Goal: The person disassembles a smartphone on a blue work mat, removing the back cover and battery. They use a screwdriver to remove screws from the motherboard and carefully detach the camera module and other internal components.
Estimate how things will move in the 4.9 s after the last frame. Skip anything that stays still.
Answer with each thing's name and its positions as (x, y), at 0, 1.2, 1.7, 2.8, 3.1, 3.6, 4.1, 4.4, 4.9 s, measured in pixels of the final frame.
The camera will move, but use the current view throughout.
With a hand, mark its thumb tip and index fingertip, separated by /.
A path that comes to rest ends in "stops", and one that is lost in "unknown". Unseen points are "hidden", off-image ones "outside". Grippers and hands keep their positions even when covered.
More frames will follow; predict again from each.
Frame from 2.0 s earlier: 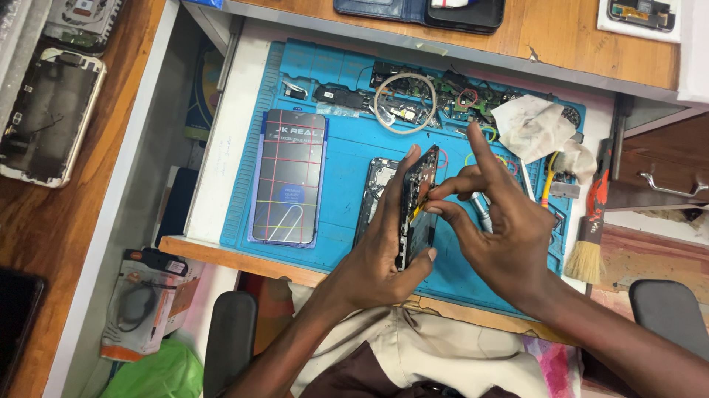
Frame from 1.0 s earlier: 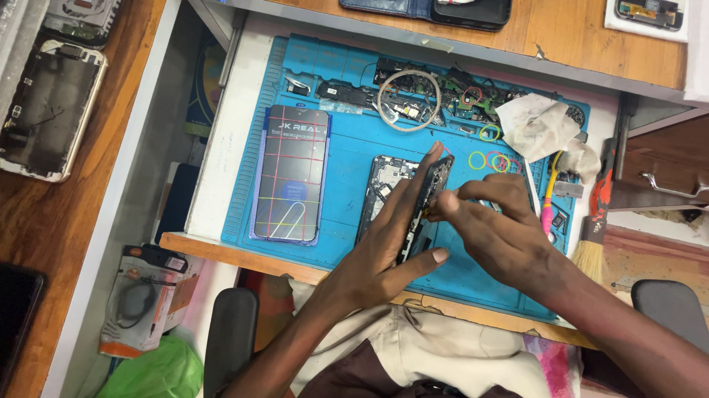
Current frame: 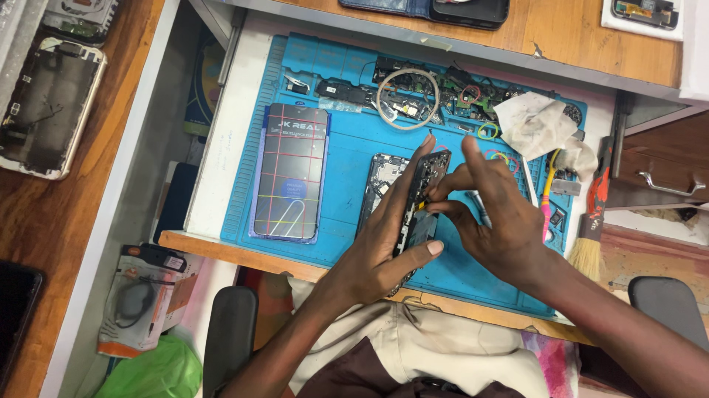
opened smartphone with exposed battery and motherboard: (420, 216) (416, 211) (426, 216) (424, 221) (427, 224) (427, 225) (391, 207) (382, 203) (391, 211)
metal tweezers: (531, 186) (531, 186) (531, 186) (531, 186) (531, 186) (531, 186) (531, 186) (536, 208) (482, 142)
left hand: (439, 249)/(421, 144) (432, 245)/(406, 151) (444, 255)/(422, 177) (443, 256)/(428, 183) (443, 258)/(436, 180) (444, 256)/(433, 183) (410, 219)/(369, 124) (393, 207)/(356, 121) (391, 207)/(385, 125)
right hand: (433, 201)/(468, 142) (433, 202)/(475, 121) (442, 218)/(491, 131) (442, 215)/(513, 124) (450, 214)/(521, 121) (450, 208)/(493, 127) (509, 166)/(531, 161) (524, 174)/(540, 170) (483, 160)/(481, 139)

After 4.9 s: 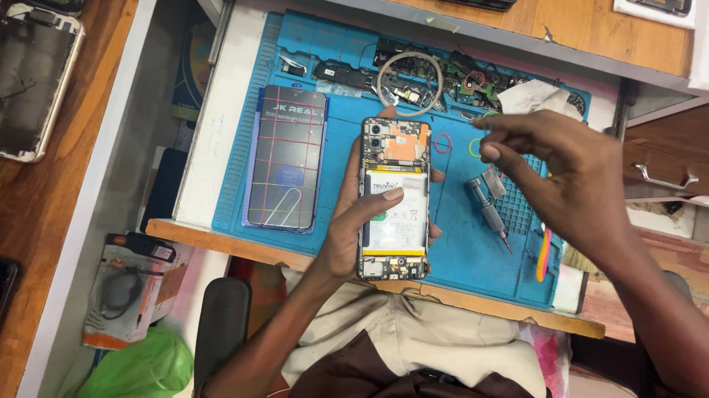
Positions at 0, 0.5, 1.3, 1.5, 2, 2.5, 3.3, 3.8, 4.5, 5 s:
opened smartphone with exposed battery and motherboard: (394, 199) (400, 203) (402, 204) (404, 206) (405, 206) (404, 209) (381, 201) (389, 205) (405, 211) (422, 219)
metal tweezers: (498, 125) (486, 170) (477, 175) (478, 174) (478, 172) (474, 176) (498, 168) (523, 189) (510, 187) (510, 187)
left hand: (395, 195)/(389, 110) (404, 201)/(403, 117) (408, 201)/(409, 119) (408, 201)/(409, 119) (405, 201)/(417, 135) (409, 207)/(411, 126) (382, 166)/(407, 162) (400, 185)/(406, 161) (406, 188)/(408, 151) (403, 188)/(406, 152)
right hand: (490, 148)/(488, 126) (471, 180)/(472, 164) (471, 185)/(463, 168) (471, 184)/(466, 165) (472, 181)/(466, 164) (471, 187)/(461, 166) (497, 177)/(506, 163) (511, 178)/(524, 167) (433, 222)/(423, 178) (445, 202)/(421, 193)

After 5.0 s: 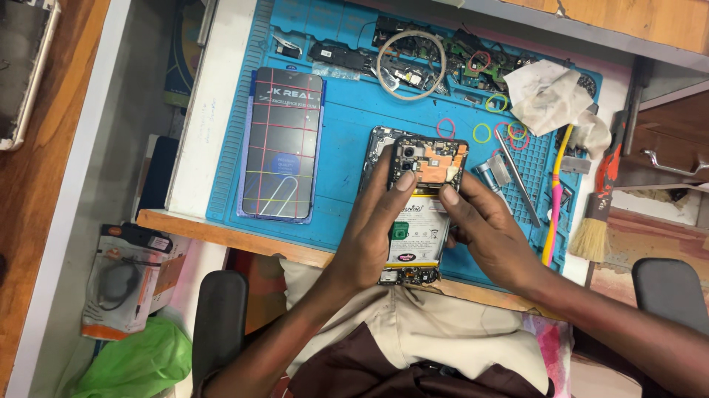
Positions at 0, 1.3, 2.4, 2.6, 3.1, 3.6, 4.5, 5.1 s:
opened smartphone with exposed battery and motherboard: (422, 210) (429, 217) (430, 217) (434, 217) (440, 214) (455, 192) (463, 193) (465, 198)
left hand: (401, 178)/(406, 140) (428, 199)/(424, 148) (442, 215)/(420, 121) (446, 221)/(427, 120) (450, 217)/(425, 121) (440, 226)/(405, 136) (446, 240)/(418, 147) (449, 248)/(423, 153)
right hand: (446, 192)/(422, 182) (448, 199)/(432, 189) (452, 191)/(433, 159) (455, 189)/(441, 162) (459, 189)/(443, 160) (476, 165)/(462, 138) (483, 163)/(469, 136) (480, 169)/(476, 134)

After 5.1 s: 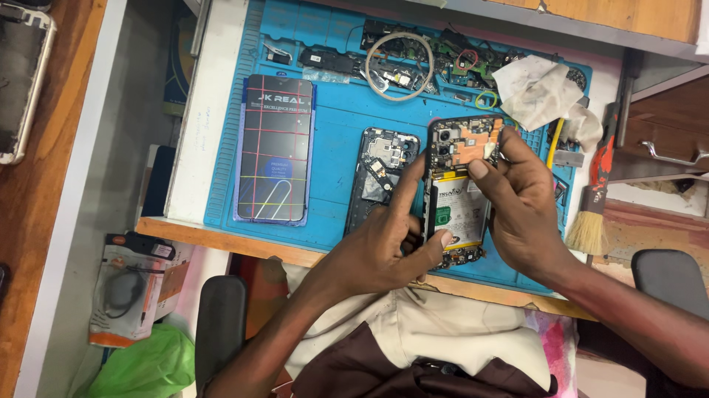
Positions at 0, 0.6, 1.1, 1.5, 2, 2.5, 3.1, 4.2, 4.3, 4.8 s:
opened smartphone with exposed battery and motherboard: (459, 193) (460, 198) (459, 195) (462, 198) (458, 194) (457, 194) (453, 195) (443, 215) stops
left hand: (444, 244)/(415, 150) (447, 248)/(430, 158) (446, 246)/(426, 150) (444, 252)/(433, 153) (442, 249)/(418, 155) (446, 247)/(421, 154) (441, 238)/(409, 147) (379, 178)/(384, 155) (377, 183)/(385, 164) (388, 178)/(385, 163)
right hand: (472, 164)/(467, 130) (474, 176)/(470, 144) (478, 179)/(470, 129) (474, 178)/(473, 139) (474, 176)/(467, 132) (462, 172)/(458, 139) (460, 166)/(457, 132) (434, 196)/(434, 148) (434, 196)/(433, 151) (432, 194)/(431, 155)

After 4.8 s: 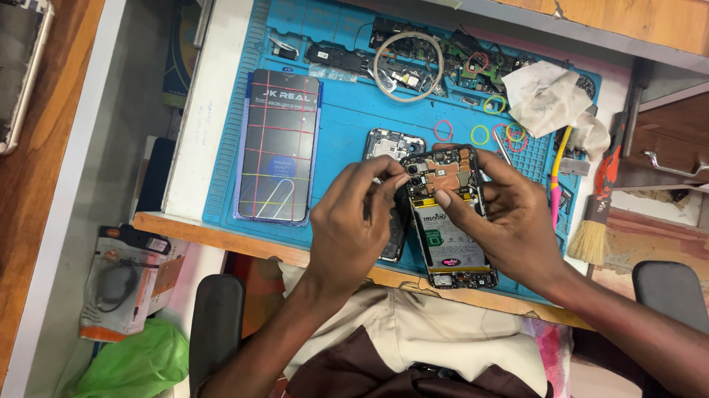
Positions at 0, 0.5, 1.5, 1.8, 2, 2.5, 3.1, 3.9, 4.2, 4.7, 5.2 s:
opened smartphone with exposed battery and motherboard: (449, 218) (450, 218) (455, 207) (475, 183) (470, 187) (460, 192) (445, 209) (442, 215) stops
left hand: (396, 180)/(394, 164) (397, 184)/(396, 166) (390, 178)/(391, 169) (387, 187)/(387, 187) (386, 193)/(385, 194) (377, 199)/(373, 196) (396, 181)/(385, 171) (411, 201)/(408, 181) (411, 200)/(408, 183) (412, 201)/(408, 173) (412, 205)/(411, 185)
right hand: (440, 198)/(439, 157) (445, 204)/(450, 153) (449, 192)/(455, 138) (473, 160)/(483, 118) (466, 164)/(473, 126) (458, 170)/(462, 132) (439, 196)/(444, 127) (435, 205)/(440, 131) stops

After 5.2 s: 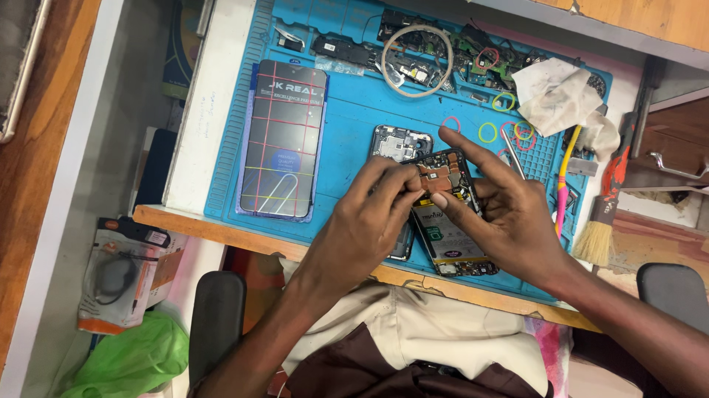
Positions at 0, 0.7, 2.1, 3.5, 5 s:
opened smartphone with exposed battery and motherboard: (450, 214) (453, 195) (446, 207) (456, 191) (450, 225)
left hand: (417, 199)/(416, 178) (390, 175)/(390, 171) (409, 203)/(418, 177) (398, 208)/(388, 198) (414, 204)/(426, 187)
right hand: (439, 203)/(449, 127) (449, 179)/(465, 111) (442, 193)/(449, 123) (454, 168)/(465, 109) (432, 226)/(414, 158)

